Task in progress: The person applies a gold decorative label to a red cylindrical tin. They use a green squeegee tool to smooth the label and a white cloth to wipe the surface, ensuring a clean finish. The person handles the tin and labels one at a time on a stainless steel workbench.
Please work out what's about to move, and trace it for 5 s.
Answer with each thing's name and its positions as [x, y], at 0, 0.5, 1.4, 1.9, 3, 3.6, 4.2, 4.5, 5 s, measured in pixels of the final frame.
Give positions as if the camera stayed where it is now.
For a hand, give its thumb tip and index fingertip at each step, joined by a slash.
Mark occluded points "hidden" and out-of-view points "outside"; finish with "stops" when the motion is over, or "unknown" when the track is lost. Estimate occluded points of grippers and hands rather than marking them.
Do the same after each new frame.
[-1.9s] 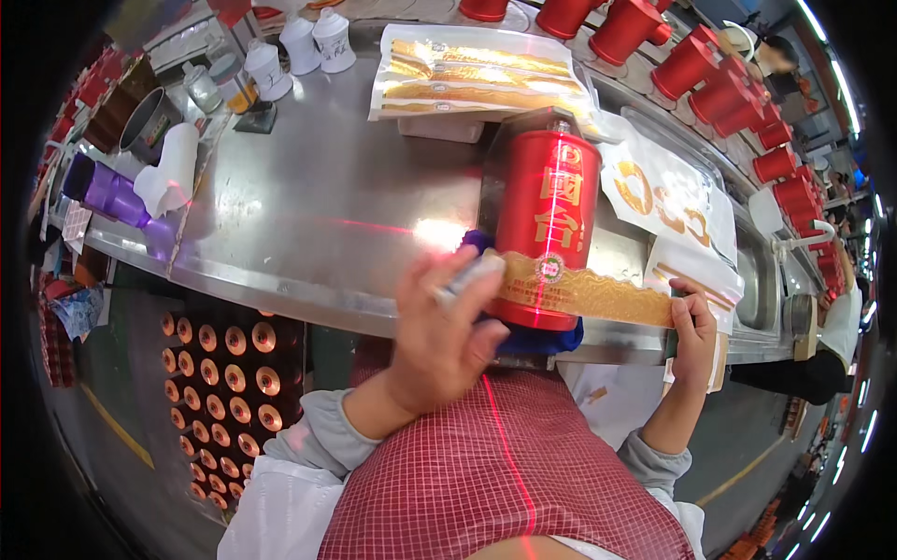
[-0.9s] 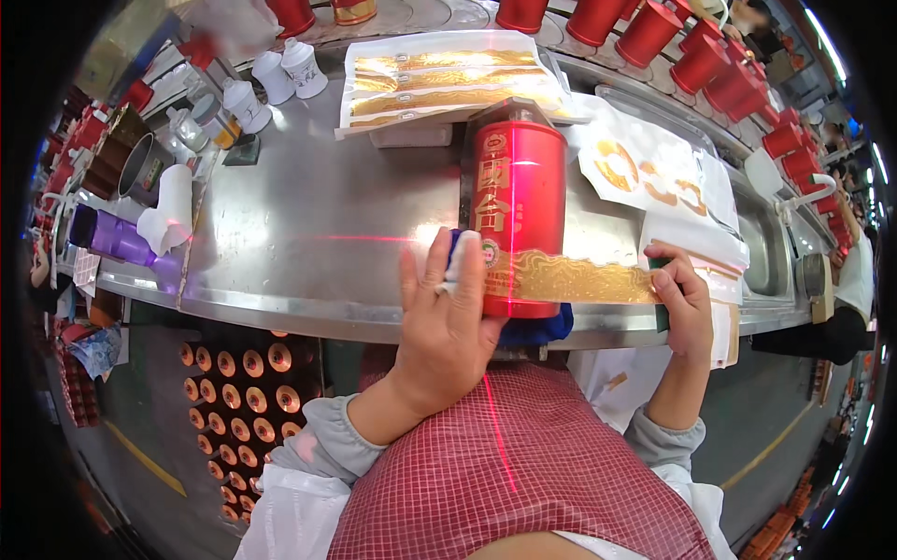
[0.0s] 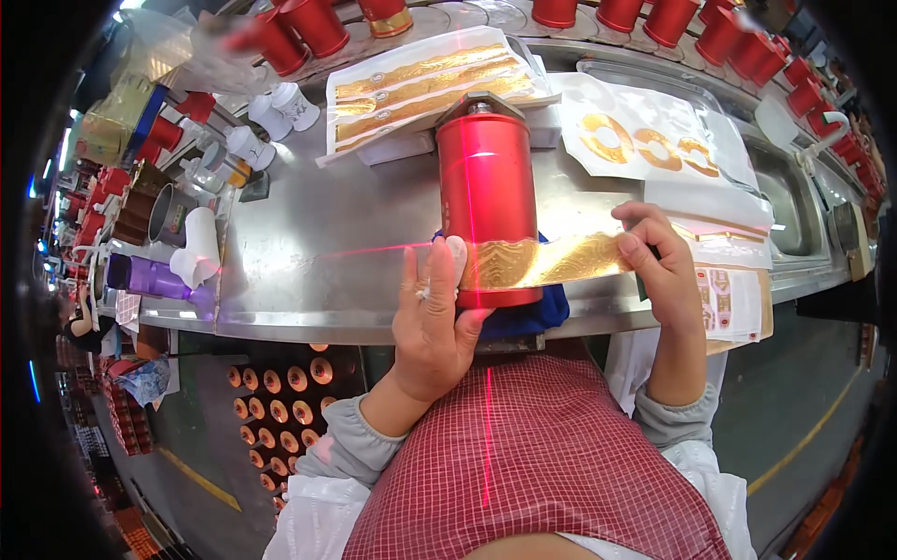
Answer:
gold decorative label strip: [535, 262] [548, 260] [541, 260] [549, 264] [542, 262] [523, 262] [508, 265] [499, 265] [487, 266]
green squeegee: [639, 269] [662, 257] [653, 263] [655, 266] [619, 256] [591, 257] [569, 258] [565, 257] [578, 263]
left hand: [484, 309]/[441, 246] [489, 320]/[450, 248] [479, 243]/[440, 197] [502, 311]/[448, 234] [501, 303]/[511, 244] [515, 307]/[499, 239] [512, 308]/[481, 237] [503, 308]/[465, 241] [473, 307]/[431, 241]
right hand: [623, 243]/[628, 260] [640, 244]/[646, 259] [639, 246]/[645, 263] [653, 254]/[657, 275] [589, 248]/[595, 262] [557, 247]/[559, 261] [535, 260]/[541, 264] [530, 263]/[536, 265] [542, 277]/[544, 245]

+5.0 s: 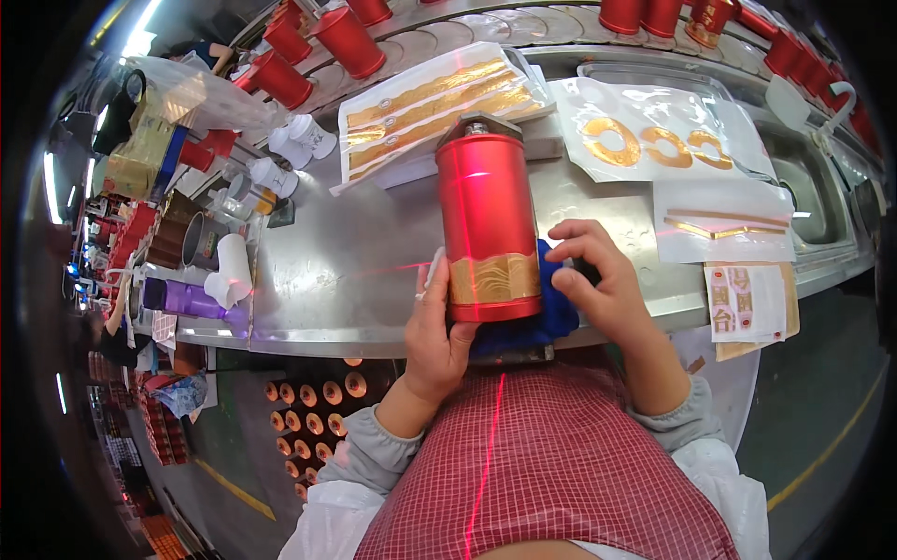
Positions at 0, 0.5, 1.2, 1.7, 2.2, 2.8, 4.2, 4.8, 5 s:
green squeegee: [584, 270] [585, 276] [580, 241] [484, 267] [559, 220] [563, 211] [520, 227] [571, 230] [563, 239]
left hand: [482, 318]/[440, 257] [482, 306]/[454, 226] [514, 309]/[449, 236] [496, 302]/[442, 232] [508, 308]/[471, 261] [504, 322]/[456, 260] [451, 292]/[481, 272] [487, 277]/[469, 278] [483, 271]/[470, 280]
right hand: [549, 287]/[550, 255] [555, 294]/[570, 224] [572, 227]/[566, 198] [483, 269]/[466, 239] [540, 221]/[528, 197] [557, 222]/[542, 203] [513, 242]/[498, 222] [577, 249]/[561, 215] [540, 307]/[538, 258]

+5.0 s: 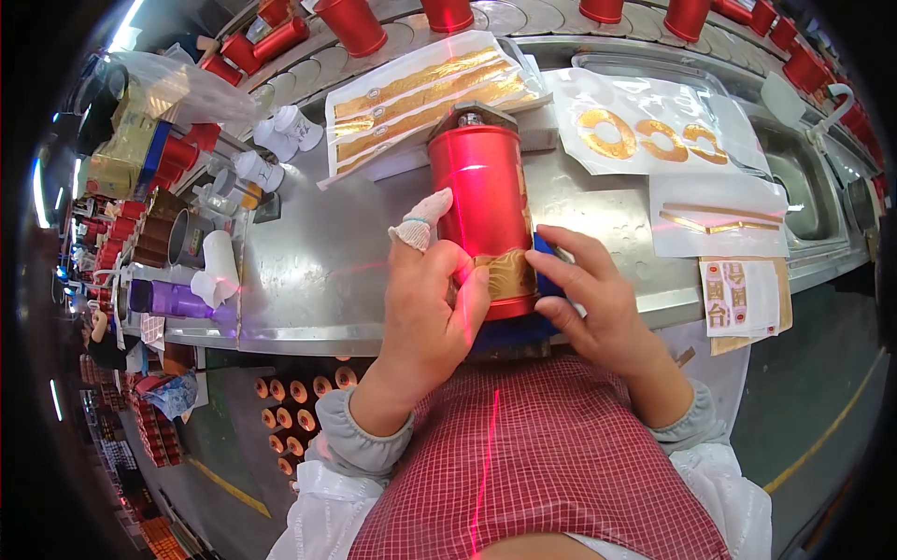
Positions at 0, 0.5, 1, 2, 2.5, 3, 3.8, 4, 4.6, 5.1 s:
green squeegee: [559, 235] [539, 257] [544, 272] [573, 278] [551, 290] [562, 283] [577, 272] [576, 272] [609, 232] [597, 264]
left hand: [477, 268]/[464, 278] [466, 264]/[458, 255] [471, 322]/[431, 243] [449, 284]/[440, 219] [480, 254]/[433, 198] [519, 326]/[494, 261] [491, 330]/[485, 291] [495, 325]/[498, 289] [486, 312]/[467, 271] [502, 312]/[450, 244]
right hand: [536, 305]/[534, 255] [513, 325]/[493, 257] [524, 320]/[489, 272] [556, 298]/[564, 231] [552, 270]/[536, 247] [559, 303]/[527, 254] [581, 261]/[582, 223] [579, 260]/[586, 230] [622, 202]/[600, 225] [609, 231]/[589, 232]

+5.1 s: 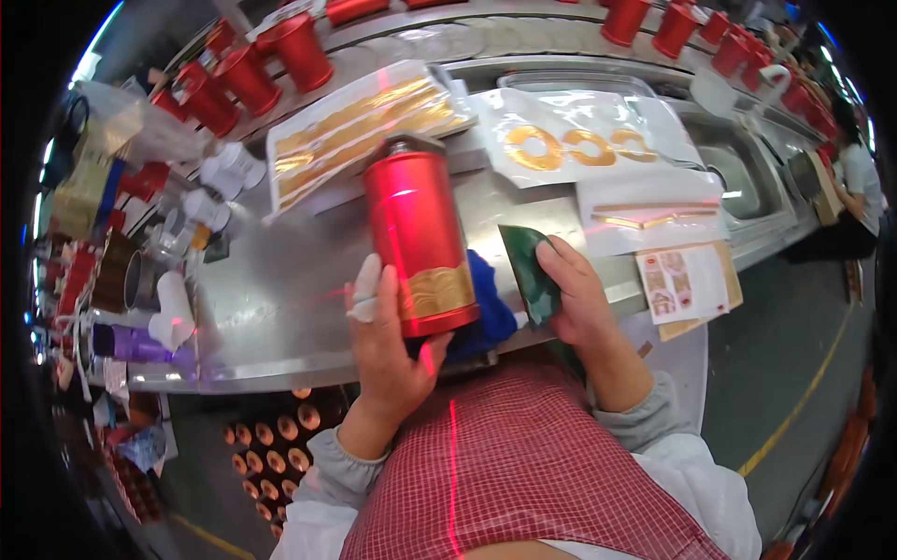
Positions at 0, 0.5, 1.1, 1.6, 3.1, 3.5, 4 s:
green squeegee: [531, 272] [505, 279] [453, 261] [466, 207] [514, 286] [505, 234] [479, 249]
left hand: [445, 328]/[387, 268] [451, 332]/[431, 283] [455, 326]/[393, 263] [456, 327]/[391, 260] [473, 319]/[400, 249] stops
right hand: [540, 239]/[520, 242] [497, 278]/[491, 263] [449, 276]/[444, 257] [461, 245]/[451, 220] [480, 297]/[474, 278] [485, 234]/[491, 220] [478, 249]/[473, 228]

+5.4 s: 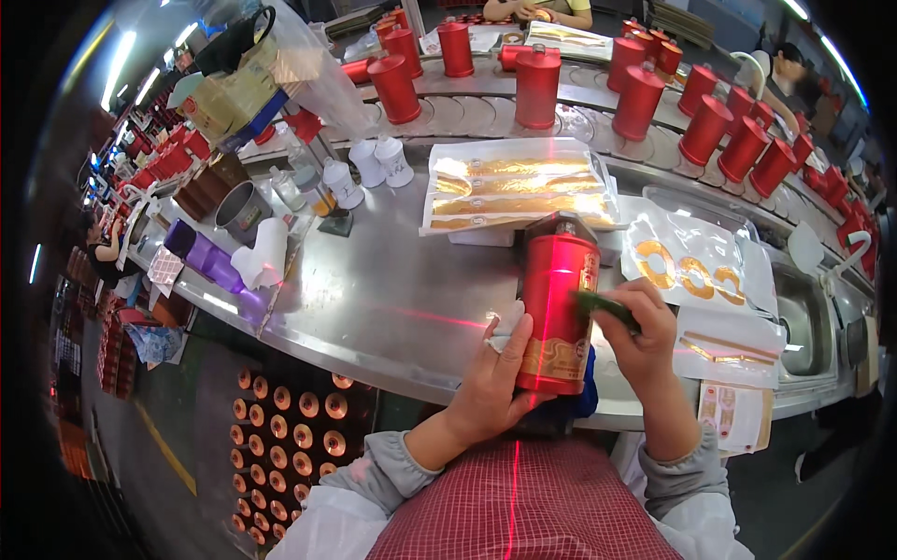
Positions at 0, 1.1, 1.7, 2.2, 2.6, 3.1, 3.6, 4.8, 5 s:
green squeegee: [605, 308] [567, 383] [595, 323] [594, 313] [599, 323] [602, 315] [595, 309] [590, 329] [596, 323]
left hand: [551, 396]/[527, 317] [552, 394]/[524, 319] [555, 393]/[525, 314] [549, 392]/[521, 312] [546, 391]/[517, 313] [542, 390]/[519, 316] [548, 393]/[520, 311] [546, 397]/[513, 319] [544, 395]/[508, 316]
right hand: [579, 353]/[583, 328] [575, 373]/[577, 351] [576, 362]/[576, 338] [583, 357]/[588, 336] [583, 365]/[584, 347] [589, 355]/[592, 332] [592, 340]/[597, 320] [581, 350]/[586, 335] [581, 348]/[588, 334]

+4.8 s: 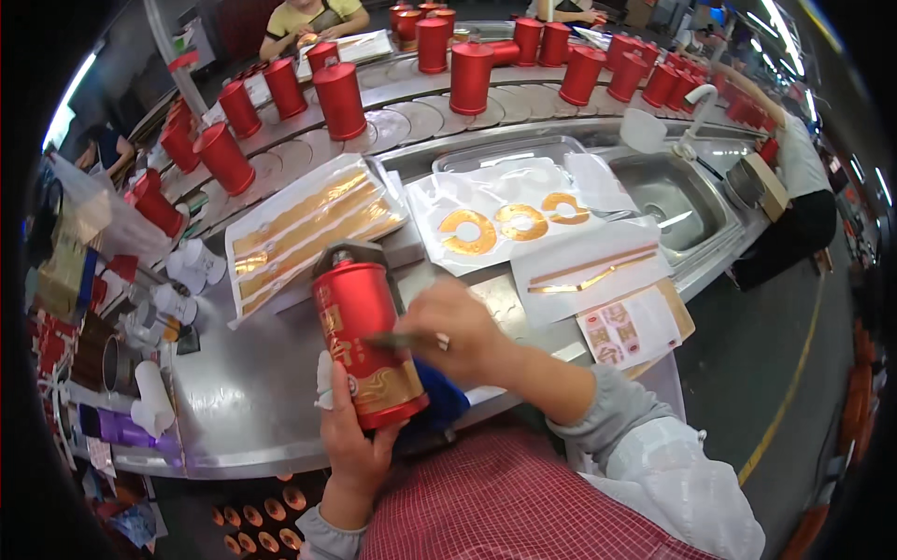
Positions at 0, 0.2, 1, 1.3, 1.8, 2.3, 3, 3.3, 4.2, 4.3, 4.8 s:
gold decorative label strip: [384, 386] [382, 385] [383, 388] [376, 392] [375, 393] [376, 391] [362, 390] [360, 392] [386, 387] [387, 382] [380, 387]
green squeegee: [402, 342] [406, 333] [404, 346] [389, 388] [411, 419] [398, 425] [392, 417] [397, 418] [412, 422] [408, 332] [410, 409]
right hand: [405, 365]/[400, 350] [404, 363]/[401, 348] [401, 370]/[398, 350] [405, 392]/[401, 374] [408, 409]/[399, 396] [408, 397]/[403, 381] [395, 395]/[394, 383] [394, 416]/[385, 403] [425, 406]/[408, 392] [418, 374]/[404, 355] [411, 379]/[398, 367]

